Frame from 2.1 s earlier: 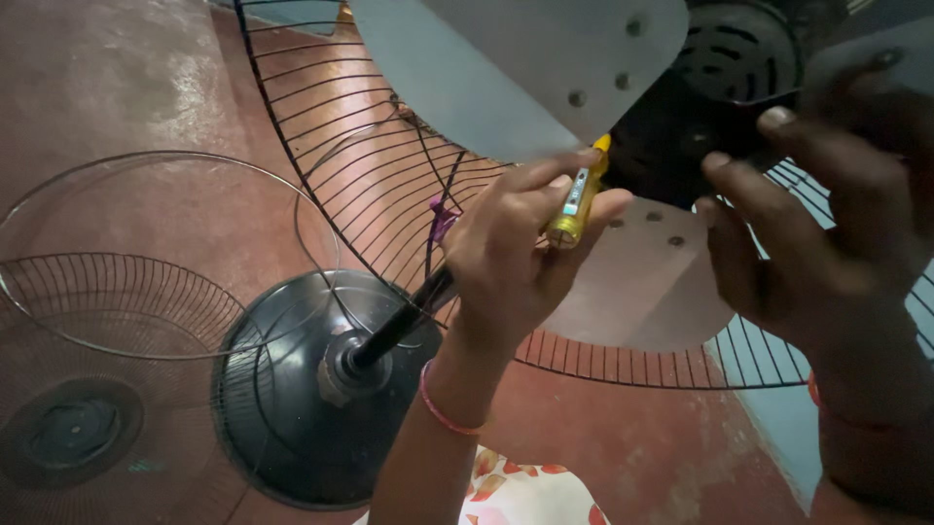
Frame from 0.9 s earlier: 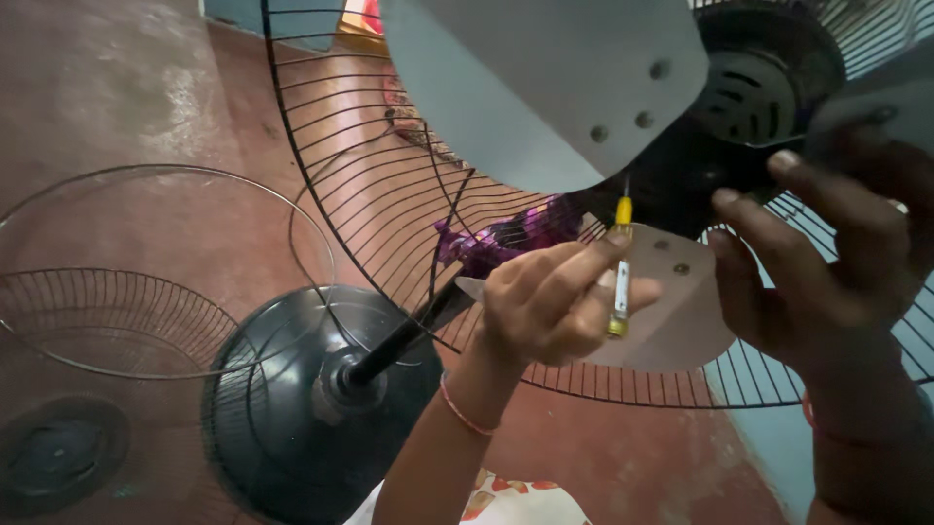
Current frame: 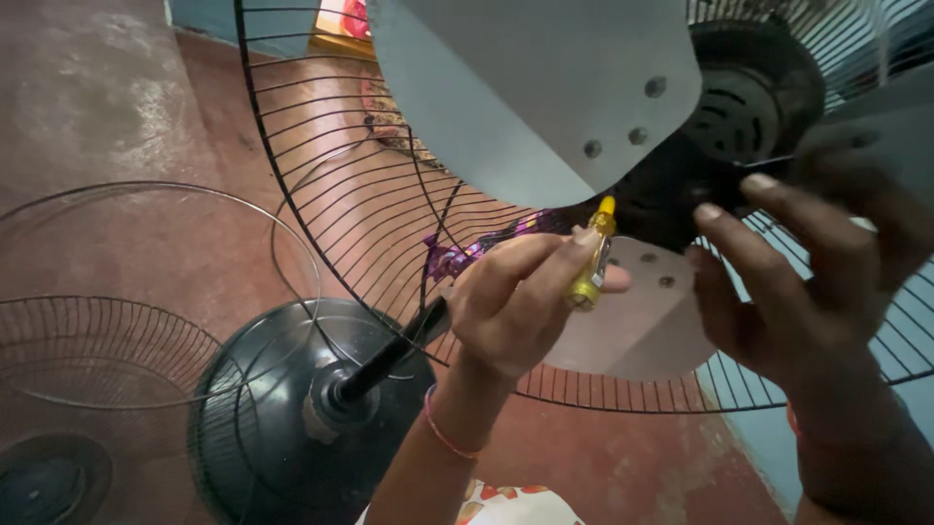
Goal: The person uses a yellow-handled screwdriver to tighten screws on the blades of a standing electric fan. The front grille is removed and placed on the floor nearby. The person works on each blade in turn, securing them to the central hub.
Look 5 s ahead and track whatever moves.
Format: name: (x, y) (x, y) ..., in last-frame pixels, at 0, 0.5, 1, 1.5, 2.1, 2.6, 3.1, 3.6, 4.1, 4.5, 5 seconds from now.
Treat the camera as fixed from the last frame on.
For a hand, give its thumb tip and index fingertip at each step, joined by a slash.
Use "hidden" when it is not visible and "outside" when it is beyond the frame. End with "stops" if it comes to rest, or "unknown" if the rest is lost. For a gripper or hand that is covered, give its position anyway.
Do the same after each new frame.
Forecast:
yellow-handled screwdriver: (595, 251) (620, 240) hidden hidden hidden hidden hidden hidden hidden hidden hidden
left hand: (622, 265)/(584, 241) (605, 259)/(604, 243) (606, 250)/(560, 206) (597, 249)/(542, 193) (598, 242)/(548, 192) (595, 243)/(546, 190) (604, 246)/(550, 190) stops
right hand: (711, 251)/(719, 217) (645, 292)/(621, 247) (635, 257)/(593, 212) (652, 276)/(588, 234) (620, 271)/(564, 225) (648, 256)/(587, 226) (622, 262)/(564, 224) (647, 251)/(584, 220) (642, 253)/(581, 217) (640, 239)/(586, 205) (635, 244)/(583, 207)

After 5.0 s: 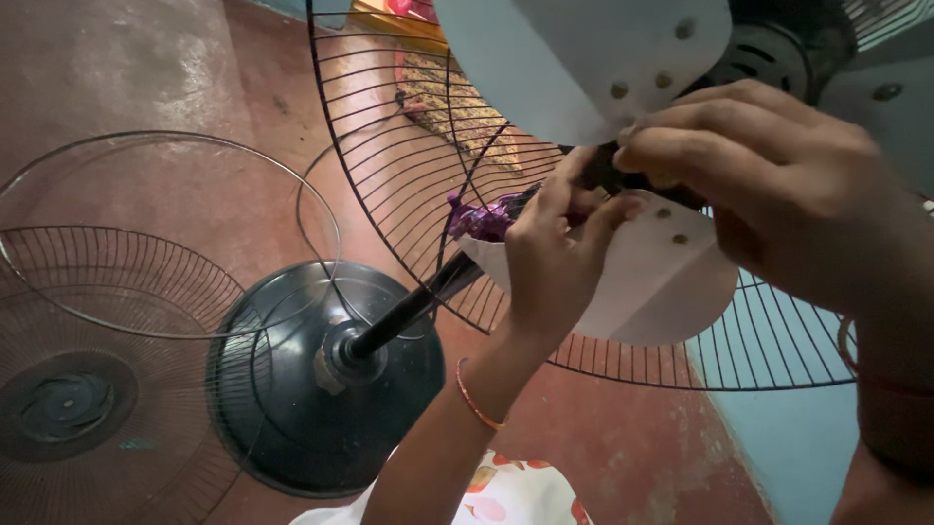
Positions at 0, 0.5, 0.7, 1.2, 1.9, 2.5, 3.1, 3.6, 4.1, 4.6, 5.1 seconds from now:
yellow-handled screwdriver: hidden hidden hidden (655, 150) (714, 154) (766, 158) (742, 185) (731, 203) (761, 220) (794, 322) (743, 334)
small dark screw: hidden hidden hidden hidden hidden hidden hidden (618, 191) (630, 192) (563, 170) (553, 182)
left hand: (635, 201)/(588, 145) (631, 198)/(592, 144) (633, 198)/(592, 147) (634, 200)/(595, 147) (644, 205)/(606, 157) (637, 199)/(587, 144) (648, 201)/(592, 149) (639, 202)/(621, 172) (639, 202)/(618, 203) (568, 186)/(553, 175) (573, 209)/(561, 199)
right hand: (673, 188)/(630, 144) (672, 183)/(628, 136) (679, 186)/(629, 133) (660, 164)/(629, 105) (673, 195)/(635, 148) (802, 176)/(801, 133) (803, 209)/(819, 178) (783, 230)/(806, 192) (789, 263)/(829, 222) (813, 358)/(842, 356) (765, 371)/(790, 354)

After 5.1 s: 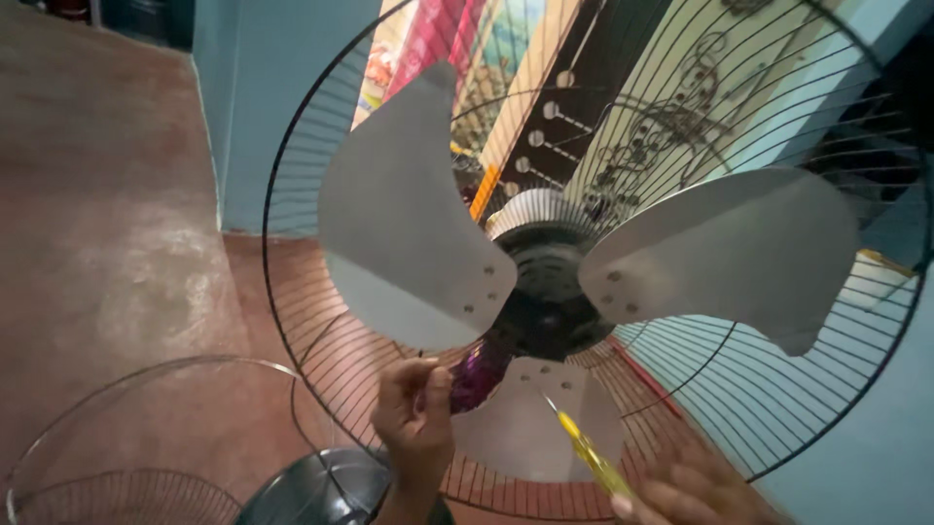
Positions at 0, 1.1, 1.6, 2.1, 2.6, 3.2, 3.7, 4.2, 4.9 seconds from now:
yellow-handled screwdriver: (591, 456) (510, 363) (517, 355) (529, 368) (523, 360) (526, 356) (527, 364) (527, 376) (495, 357)
small dark screw: (422, 354) (494, 348) (497, 348) (499, 351) (501, 354) hidden hidden hidden hidden
left hand: (440, 372)/(431, 365) (490, 353)/(484, 346) (492, 356)/(487, 348) (494, 359)/(487, 352) (497, 360)/(492, 353) (517, 365)/(511, 349) (525, 373)/(524, 351) (525, 379)/(523, 363) (510, 350)/(494, 342)
right hand: (619, 488)/(625, 470) (511, 418)/(510, 388) (536, 403)/(510, 379) (533, 415)/(535, 392) (553, 408)/(522, 382) (552, 410)/(525, 376) (545, 411)/(525, 383) (531, 431)/(519, 405) outside

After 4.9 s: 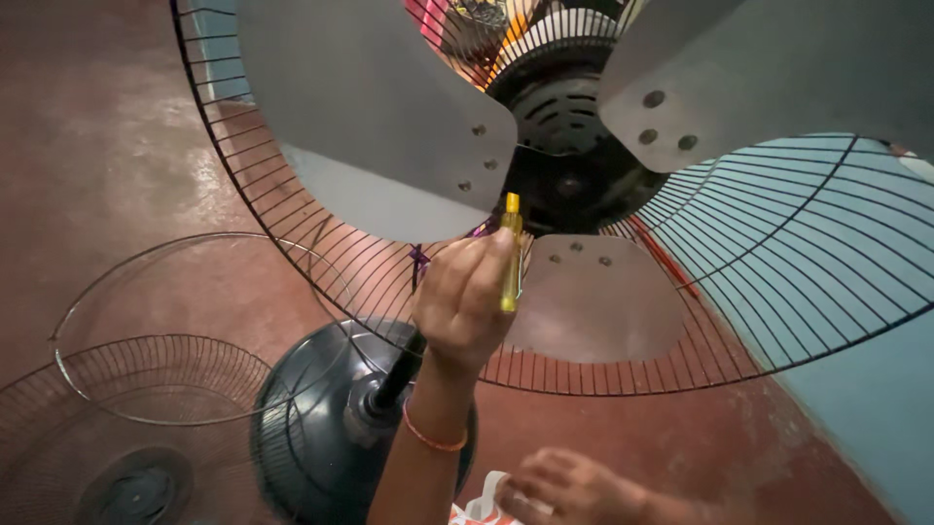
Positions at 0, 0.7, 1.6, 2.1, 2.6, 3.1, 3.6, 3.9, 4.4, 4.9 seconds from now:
yellow-handled screwdriver: (511, 248) (493, 248) (514, 259) (529, 265) (539, 291) (567, 314) (611, 260) (622, 252) (626, 254) (615, 260)
left hand: (530, 238)/(509, 229) (518, 243)/(488, 224) (515, 265)/(511, 243) (527, 278)/(528, 248) (546, 300)/(529, 280) (567, 334)/(565, 312) (589, 305)/(607, 274) (609, 293)/(621, 261) (606, 287)/(630, 256) (593, 318)/(610, 265)
right hand: (527, 505)/(509, 488) (616, 401)/(632, 393) (688, 331)/(710, 301) (686, 352)/(788, 351) (666, 332)/(726, 309) (675, 325)/(735, 309) (673, 329)/(734, 314) (675, 329)/(738, 312) (674, 334)/(730, 319) (637, 345)/(672, 311)

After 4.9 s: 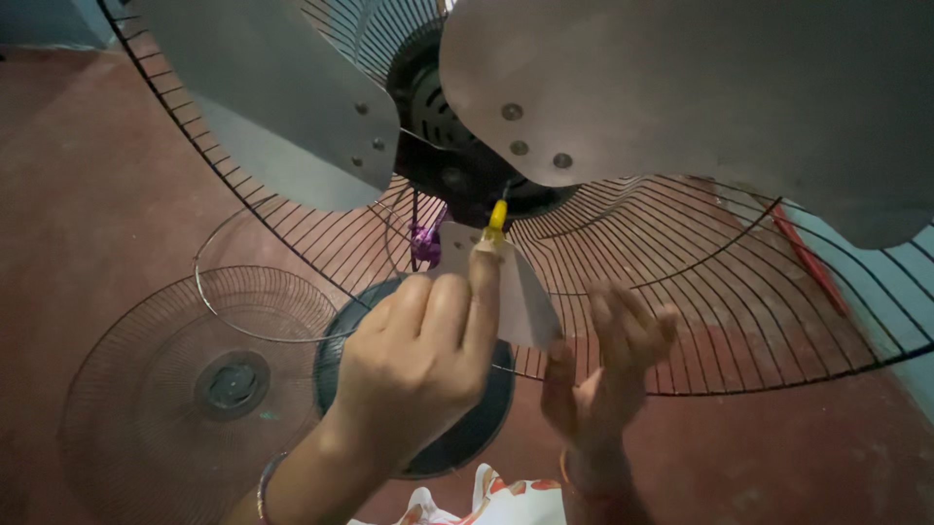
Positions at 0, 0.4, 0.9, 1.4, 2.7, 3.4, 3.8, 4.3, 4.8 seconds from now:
yellow-handled screwdriver: (492, 239) (499, 248) (514, 246) (497, 253) (501, 238) (505, 247) (494, 253) (488, 284) (489, 303)
grey three-blade fan propeller: (454, 178) (469, 175) (482, 180) (470, 181) (471, 173) (478, 171) (472, 173) (472, 179) (479, 159)
left hand: (461, 298)/(475, 243) (466, 308)/(488, 250) (492, 285)/(513, 245) (466, 313)/(484, 252) (475, 290)/(497, 240) (482, 307)/(500, 258) (477, 309)/(487, 261) (473, 325)/(479, 283) (477, 348)/(473, 333)
right hand: (564, 346)/(605, 314) (543, 315)/(551, 289) (545, 314)/(542, 301) (535, 318)/(534, 302) (533, 316)/(526, 309) (520, 318)/(515, 309) (523, 320)/(519, 312) (527, 330)/(524, 320) (524, 337)/(545, 302)

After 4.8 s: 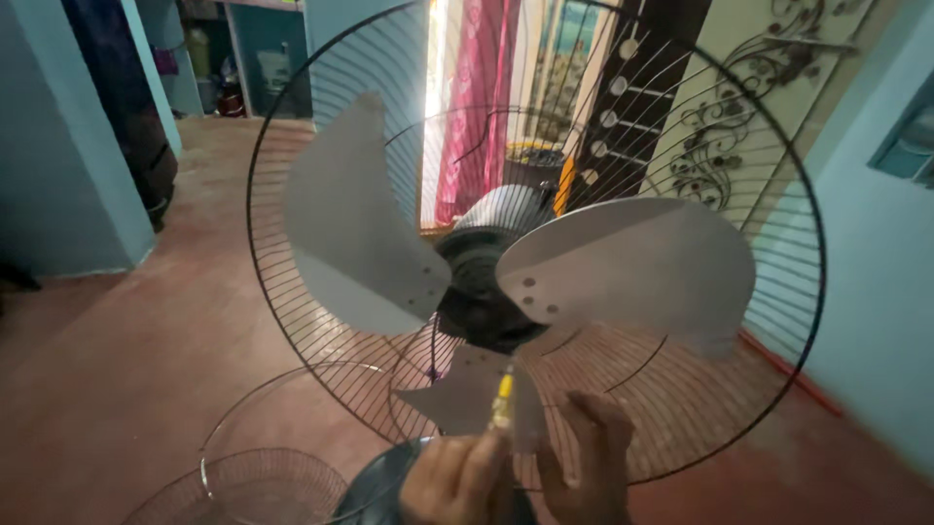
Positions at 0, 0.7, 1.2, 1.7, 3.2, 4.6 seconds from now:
yellow-handled screwdriver: (502, 408) (479, 337) (393, 301) hidden hidden (412, 313)
grey three-blade fan propeller: (480, 316) (469, 320) (487, 319) (504, 322) (498, 323) (476, 317)
left hand: (500, 444)/(495, 430) (461, 390)/(431, 368) (483, 392)/(465, 376) (566, 442)/(526, 370) (468, 376)/(412, 332) (461, 380)/(421, 335)
right hand: (533, 440)/(541, 407) (469, 360)/(460, 317) (402, 306)/(358, 283) (422, 333)/(367, 312) (467, 344)/(420, 331) (435, 338)/(403, 328)

